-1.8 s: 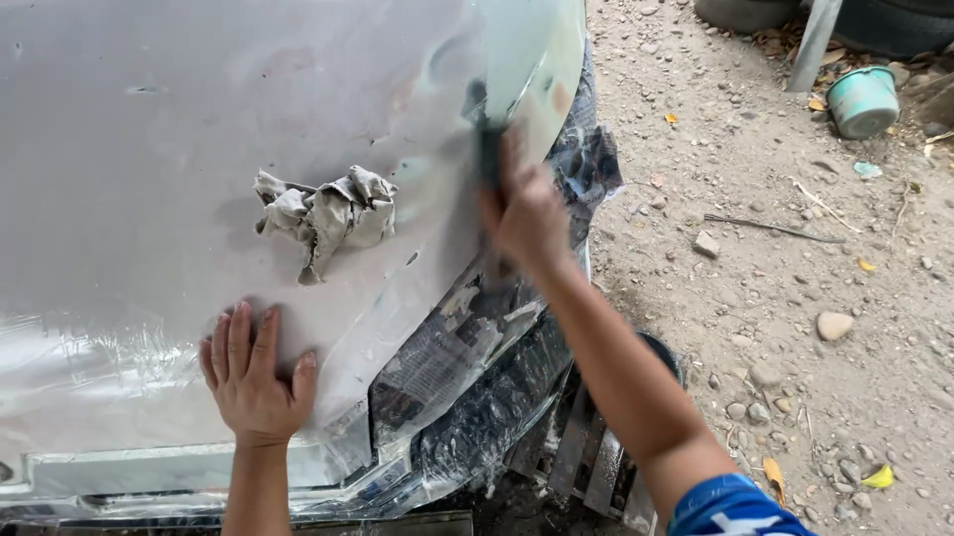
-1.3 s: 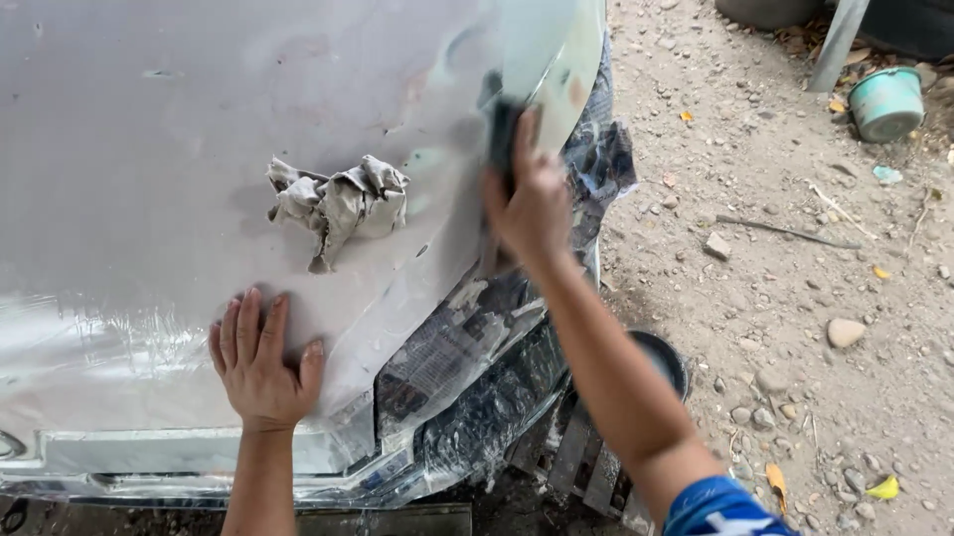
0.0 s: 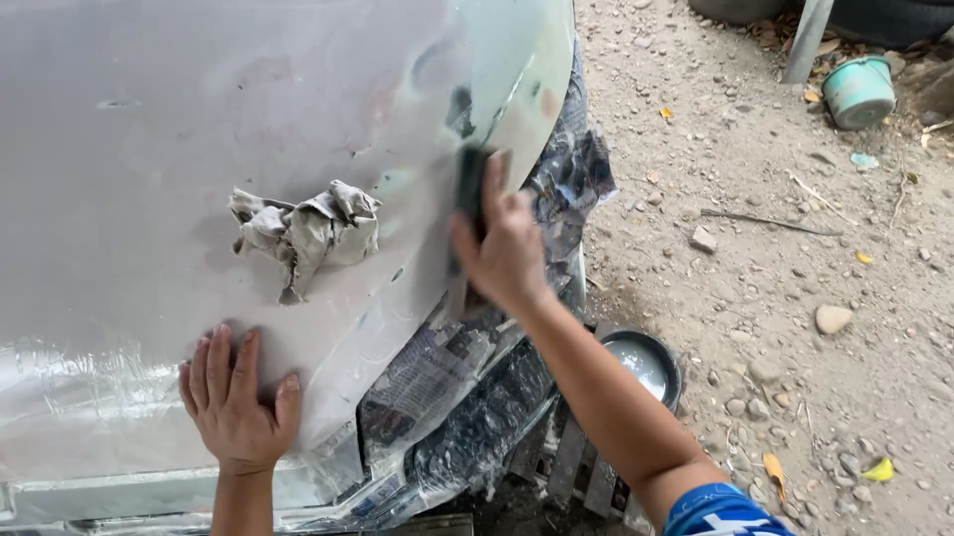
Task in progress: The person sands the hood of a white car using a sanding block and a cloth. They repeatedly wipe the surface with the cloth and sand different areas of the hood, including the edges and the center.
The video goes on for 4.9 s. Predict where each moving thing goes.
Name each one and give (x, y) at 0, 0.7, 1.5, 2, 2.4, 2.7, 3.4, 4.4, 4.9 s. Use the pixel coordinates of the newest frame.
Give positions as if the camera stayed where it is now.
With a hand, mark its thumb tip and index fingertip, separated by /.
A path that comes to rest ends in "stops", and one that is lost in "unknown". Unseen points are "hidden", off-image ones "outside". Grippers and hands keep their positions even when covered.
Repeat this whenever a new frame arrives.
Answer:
long brown sanding block with sandpaper: (473, 228) (519, 127) (514, 131) (473, 220) (446, 230) (466, 201) (366, 366) (360, 409) (362, 405)
left hand: (289, 374)/(252, 333) (287, 373)/(251, 334) (292, 376)/(257, 337) (285, 376)/(249, 338) (275, 381)/(237, 345) (273, 392)/(241, 356) (395, 458)/(333, 433) (415, 497)/(396, 485) (434, 519)/(422, 505)
right hand: (463, 217)/(504, 155) (518, 92)/(567, 58) (501, 116)/(550, 59) (465, 208)/(498, 138) (438, 211)/(481, 140) (445, 201)/(493, 134) (365, 384)/(303, 370) (365, 419)/(300, 413) (369, 416)/(305, 429)

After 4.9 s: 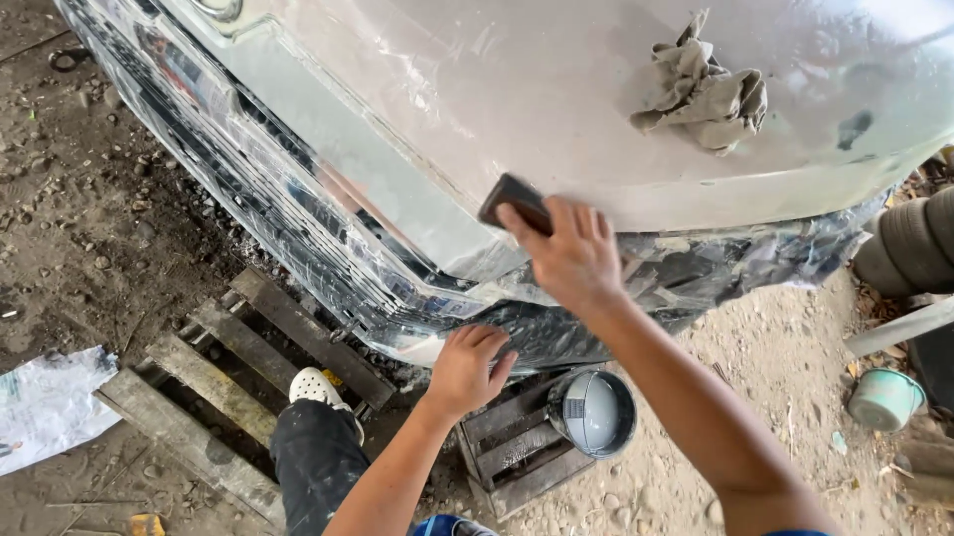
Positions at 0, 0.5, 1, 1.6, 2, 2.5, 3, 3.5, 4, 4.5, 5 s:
long brown sanding block with sandpaper: (555, 238) (598, 235) (559, 216) (507, 191) (509, 190) (559, 194) (549, 185) (542, 157) (479, 121) (490, 126) (532, 158)
left hand: (508, 359)/(502, 341) (489, 349)/(482, 333) (479, 347)/(471, 332) (466, 239)/(447, 199) (453, 166)/(464, 144) (436, 370)/(429, 350) (413, 405)/(398, 392) (407, 397)/(389, 383) (408, 395)/(389, 384) (409, 391)/(392, 379) (491, 226)/(456, 139)
right hand: (539, 249)/(500, 207) (568, 233)/(556, 193) (532, 229)/(503, 172) (473, 194)/(491, 109) (479, 193)/(481, 125) (507, 243)/(469, 214) (505, 229)/(464, 227) (497, 191)/(453, 191) (448, 170)/(399, 162) (451, 162)/(398, 156) (524, 216)/(499, 155)

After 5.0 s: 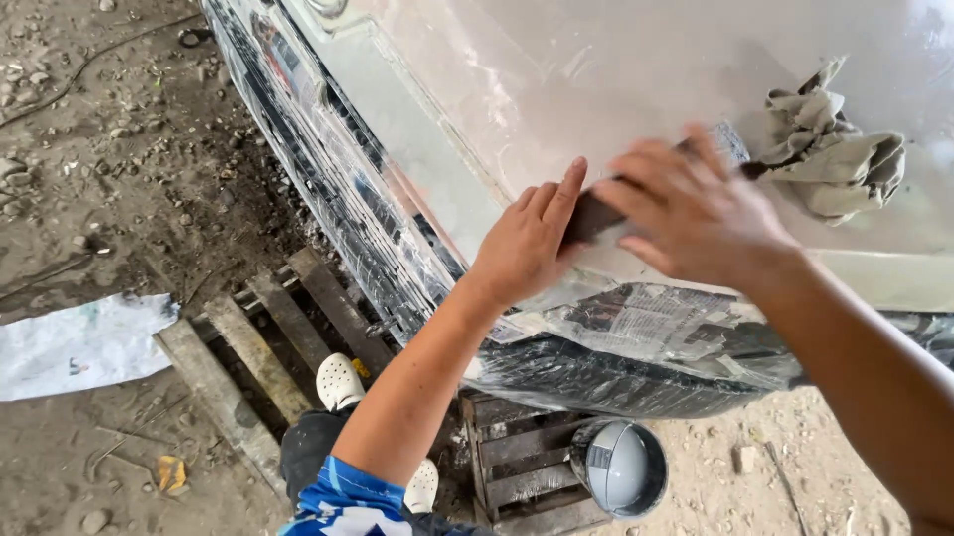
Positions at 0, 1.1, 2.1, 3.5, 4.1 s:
long brown sanding block with sandpaper: (648, 185) (622, 118) (694, 173) (630, 133) (687, 153)
crumpled gray cloth: (835, 152) (839, 118) (839, 96) (806, 122) (860, 114)
left hand: (591, 249)/(574, 154) (608, 178)/(553, 139) (660, 223)/(619, 177) (618, 182)/(562, 149) (649, 202)/(612, 145)
right hand: (623, 244)/(608, 176) (835, 144)/(861, 102) (828, 127)/(855, 90) (838, 146)/(837, 114) (872, 138)/(874, 101)

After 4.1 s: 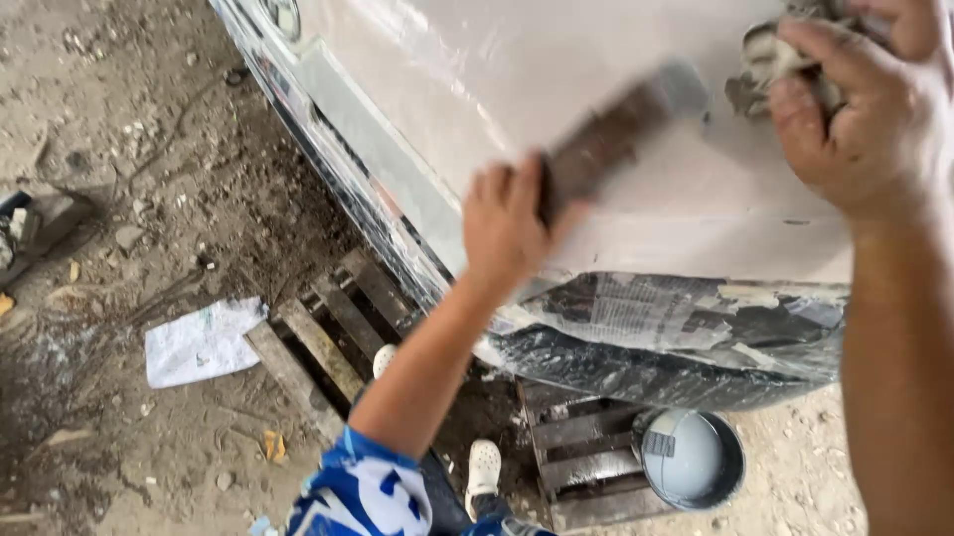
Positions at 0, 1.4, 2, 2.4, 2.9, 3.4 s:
long brown sanding block with sandpaper: (611, 138) (564, 115) (605, 135) (628, 136) (448, 63) (622, 148)
crumpled gray cloth: (797, 63) (875, 72) (868, 82) (875, 77) (871, 70) (856, 78)
left hand: (581, 194)/(530, 142) (552, 182)/(500, 136) (574, 178)/(520, 138) (588, 183)/(535, 128) (473, 97)/(422, 88) (580, 183)/(520, 134)
right hand: (826, 87)/(815, 44) (840, 83)/(843, 72) (849, 85)/(841, 82) (846, 89)/(858, 74) (852, 93)/(857, 72) (845, 89)/(846, 72)

